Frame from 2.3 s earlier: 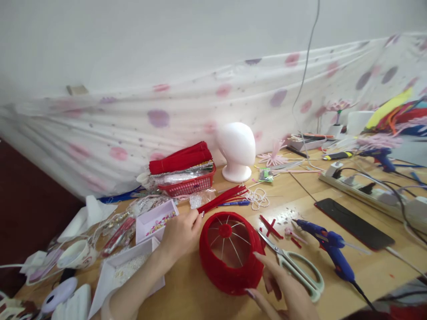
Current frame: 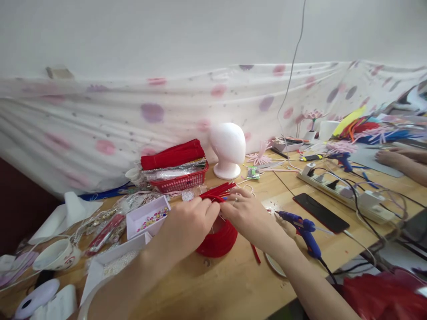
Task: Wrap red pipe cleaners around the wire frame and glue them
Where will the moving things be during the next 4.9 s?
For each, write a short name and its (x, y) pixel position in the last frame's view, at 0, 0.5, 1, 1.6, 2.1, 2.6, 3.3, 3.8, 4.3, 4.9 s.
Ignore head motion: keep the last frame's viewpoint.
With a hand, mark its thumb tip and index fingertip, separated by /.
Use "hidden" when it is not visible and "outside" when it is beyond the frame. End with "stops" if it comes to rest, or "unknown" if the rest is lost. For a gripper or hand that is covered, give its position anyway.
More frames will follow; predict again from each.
long red pipe cleaner: (219, 201) (249, 242) (262, 224) (309, 225) (255, 250) (256, 261) (219, 290) (201, 291) (152, 306) (193, 275)
left hand: (205, 212)/(210, 222) (194, 263)/(204, 257) (227, 255)/(230, 265) (165, 261)/(163, 284) (198, 264)/(218, 254) (202, 262)/(212, 264) (179, 266)/(183, 271) (151, 241)/(149, 256) (136, 230)/(136, 228) (186, 246)/(188, 242)
right hand: (220, 209)/(224, 218) (372, 279)/(338, 258) (291, 263)/(273, 268) (288, 216)/(285, 241) (258, 226)/(259, 252) unknown

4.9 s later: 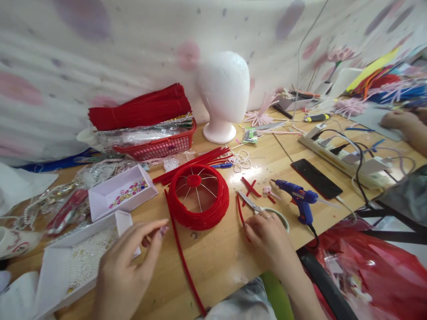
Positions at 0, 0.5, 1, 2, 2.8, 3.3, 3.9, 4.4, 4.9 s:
short red pipe cleaner: (242, 219) (232, 242) (229, 242) (219, 216) (216, 203) (215, 203) (209, 204) (211, 201) (213, 207)
left hand: (164, 235)/(168, 228) (231, 232)/(231, 243) (138, 239)/(138, 267) (200, 225)/(208, 208) (199, 220)/(205, 207) (201, 224)/(208, 212) (200, 224)/(210, 210) (201, 224)/(207, 206) (195, 225)/(201, 207)
right hand: (249, 223)/(248, 231) (239, 255)/(236, 254) (254, 248)/(248, 253) (231, 212)/(229, 220) (225, 190)/(220, 186) (221, 189)/(218, 183) (221, 193)/(221, 200) (223, 192)/(223, 202) (227, 193)/(227, 202)

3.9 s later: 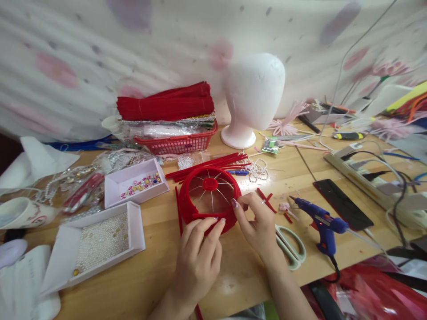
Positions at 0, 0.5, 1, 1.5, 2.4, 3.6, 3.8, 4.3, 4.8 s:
short red pipe cleaner: (225, 213) (227, 211) (229, 217) (225, 216) (224, 216) (223, 216) (223, 216) (231, 212) (235, 208)
left hand: (212, 233)/(226, 220) (213, 232)/(223, 214) (207, 232)/(216, 215) (205, 234)/(214, 219) (214, 242)/(218, 220) (223, 234)/(230, 213) (220, 233)/(229, 212) (223, 221)/(231, 211) (227, 209)/(229, 209)
right hand: (238, 203)/(237, 211) (241, 203)/(240, 213) (246, 205)/(245, 215) (239, 197)/(239, 208) (236, 211)/(230, 205) (246, 205)/(229, 198) (246, 205)/(229, 198) (244, 204)/(234, 191) (245, 198)/(243, 198)

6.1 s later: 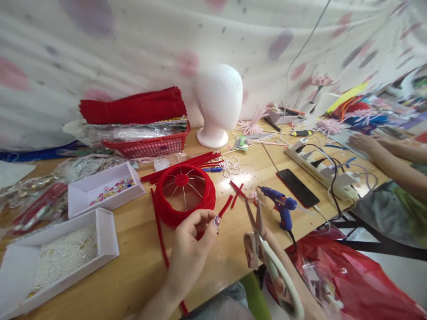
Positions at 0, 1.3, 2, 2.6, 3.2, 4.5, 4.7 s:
short red pipe cleaner: (220, 214) (234, 226) (227, 224) (212, 226) (195, 247) (200, 257) (202, 266)
pale green scissors: (262, 245) (247, 241) (245, 239) (249, 214) (235, 219) stops
left hand: (219, 217)/(218, 220) (228, 227)/(235, 232) (227, 222)/(231, 229) (213, 223)/(217, 227) (198, 245)/(205, 243) (192, 270)/(207, 253) (193, 277)/(209, 279)
right hand: (275, 276)/(254, 247) (237, 258)/(244, 247) (235, 244)/(245, 244) (243, 222)/(250, 217) (238, 225)/(237, 219) (216, 235)/(213, 240) (213, 240)/(211, 244)

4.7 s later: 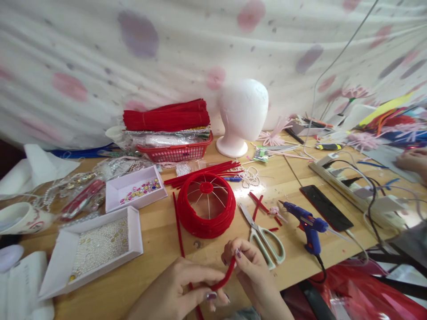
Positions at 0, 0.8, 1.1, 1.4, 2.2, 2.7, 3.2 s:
short red pipe cleaner: (225, 279) (221, 259) (218, 245) (214, 239) (214, 253) (210, 239) (212, 245)
left hand: (216, 289)/(233, 295) (201, 253)/(206, 264) (198, 240)/(202, 247) (195, 238)/(204, 240) (200, 251)/(203, 259) (197, 239)/(203, 239) (206, 247)/(214, 246)
right hand: (236, 253)/(233, 258) (248, 254)/(244, 266) (244, 241)/(237, 251) (224, 256)/(220, 235) (219, 250)/(216, 248) (217, 238)/(215, 236) (220, 242)/(217, 240)

